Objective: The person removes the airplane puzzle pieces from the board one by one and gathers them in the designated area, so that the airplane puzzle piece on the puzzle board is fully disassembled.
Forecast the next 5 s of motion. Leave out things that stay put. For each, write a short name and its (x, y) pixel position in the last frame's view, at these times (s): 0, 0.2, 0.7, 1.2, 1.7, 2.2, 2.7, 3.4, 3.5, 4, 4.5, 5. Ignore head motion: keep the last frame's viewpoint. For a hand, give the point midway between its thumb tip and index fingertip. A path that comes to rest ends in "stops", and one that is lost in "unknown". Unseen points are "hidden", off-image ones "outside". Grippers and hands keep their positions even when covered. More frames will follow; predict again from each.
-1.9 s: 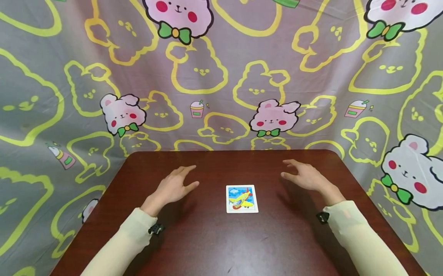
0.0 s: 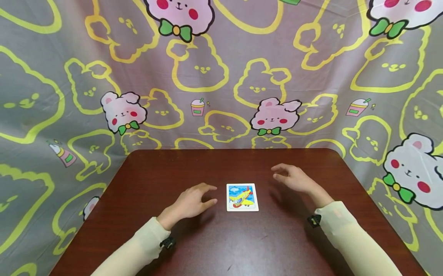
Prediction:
left hand: (216, 196) (218, 197) (222, 200) (226, 202) (230, 206) (231, 209) (234, 212) (236, 213) stops
right hand: (273, 173) (271, 175) (268, 176) (263, 178) (257, 180) (250, 182) (246, 184) (240, 185) (240, 185) (237, 184) stops

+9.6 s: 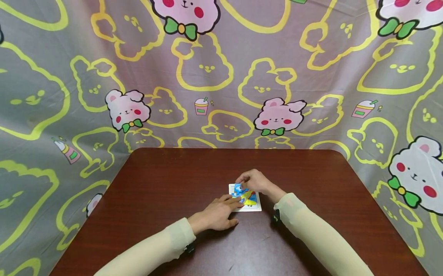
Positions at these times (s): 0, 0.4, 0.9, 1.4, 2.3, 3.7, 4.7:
blue puzzle piece with cloud: (239, 188) (245, 187) (255, 186) (262, 186) (264, 188) hidden hidden
right hand: (238, 187) (245, 185) (257, 183) (263, 184) (264, 182) (241, 188) (237, 188)

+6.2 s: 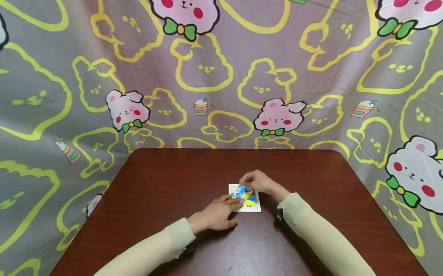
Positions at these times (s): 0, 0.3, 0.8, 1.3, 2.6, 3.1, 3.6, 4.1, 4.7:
blue sky puzzle piece: (242, 189) (242, 189) (242, 189) (243, 189) (251, 187) (260, 185) (268, 184) (275, 184) (276, 186)
right hand: (243, 186) (241, 185) (243, 187) (243, 188) (251, 185) (260, 181) (269, 181) (276, 181) (277, 182)

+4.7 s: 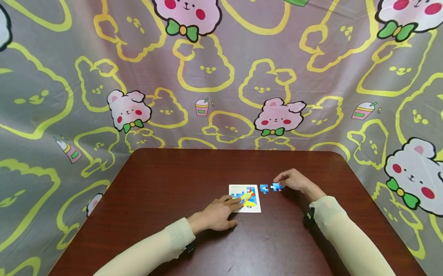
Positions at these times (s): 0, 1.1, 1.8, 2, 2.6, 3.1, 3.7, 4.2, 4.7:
right hand: (277, 184) (264, 184) (252, 188) (249, 189) (247, 191) (247, 190) (249, 188) (250, 192) (250, 193)

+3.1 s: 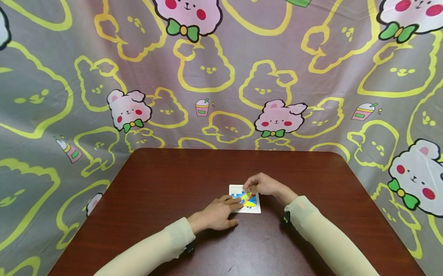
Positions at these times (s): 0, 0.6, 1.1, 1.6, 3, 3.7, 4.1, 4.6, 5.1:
puzzle piece with red airplane tail: (252, 192) (250, 190) (250, 192) (251, 192) (250, 190) (254, 190) (259, 189) (267, 188) (278, 186)
right hand: (247, 190) (249, 189) (250, 192) (250, 194) (251, 189) (255, 188) (260, 186) (268, 183) (278, 181)

